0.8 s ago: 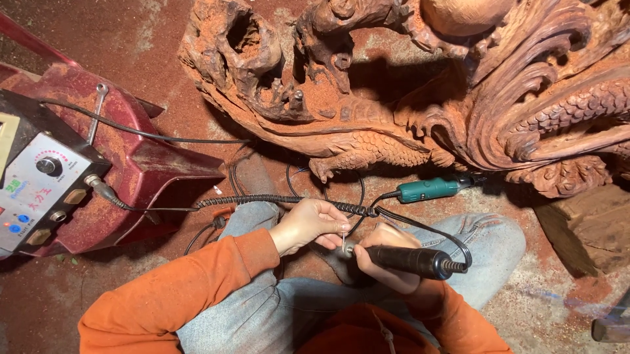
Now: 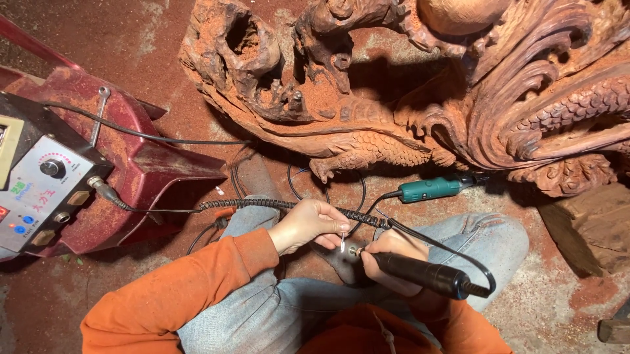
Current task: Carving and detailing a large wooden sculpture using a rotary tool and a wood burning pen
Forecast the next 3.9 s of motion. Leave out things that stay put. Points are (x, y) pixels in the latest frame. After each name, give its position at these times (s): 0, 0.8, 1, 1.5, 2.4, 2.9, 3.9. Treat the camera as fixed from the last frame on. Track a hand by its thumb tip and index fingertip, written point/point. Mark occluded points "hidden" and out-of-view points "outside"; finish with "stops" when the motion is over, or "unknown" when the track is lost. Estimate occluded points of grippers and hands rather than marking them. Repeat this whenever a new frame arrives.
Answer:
black rotary tool handpiece: (417, 272) (413, 272) (412, 278) (421, 267) (407, 262) (404, 260) (405, 253)
right hand: (366, 263)/(370, 264) (366, 261)/(370, 267) (359, 263)/(364, 262) (367, 256)/(371, 258) (360, 256)/(364, 257) (357, 255)/(362, 255) (358, 250)/(366, 252)

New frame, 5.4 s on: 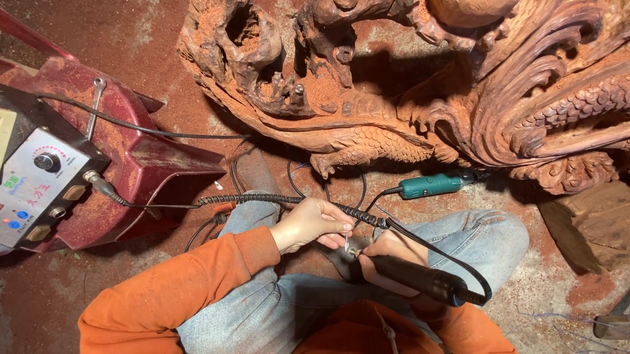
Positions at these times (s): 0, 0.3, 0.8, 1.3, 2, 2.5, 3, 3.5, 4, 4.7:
black rotary tool handpiece: (415, 276) (415, 270) (415, 280) (417, 278) (416, 271) (414, 274) (418, 271) (415, 270) (422, 263) (406, 256)
right hand: (363, 266)/(387, 281) (365, 260)/(371, 269) (362, 270)/(378, 282) (363, 262)/(368, 265) (361, 259)/(367, 262) (359, 261)/(366, 261) (361, 257)/(369, 259) (358, 259)/(366, 260) (368, 255)/(372, 257) (358, 251)/(365, 254)

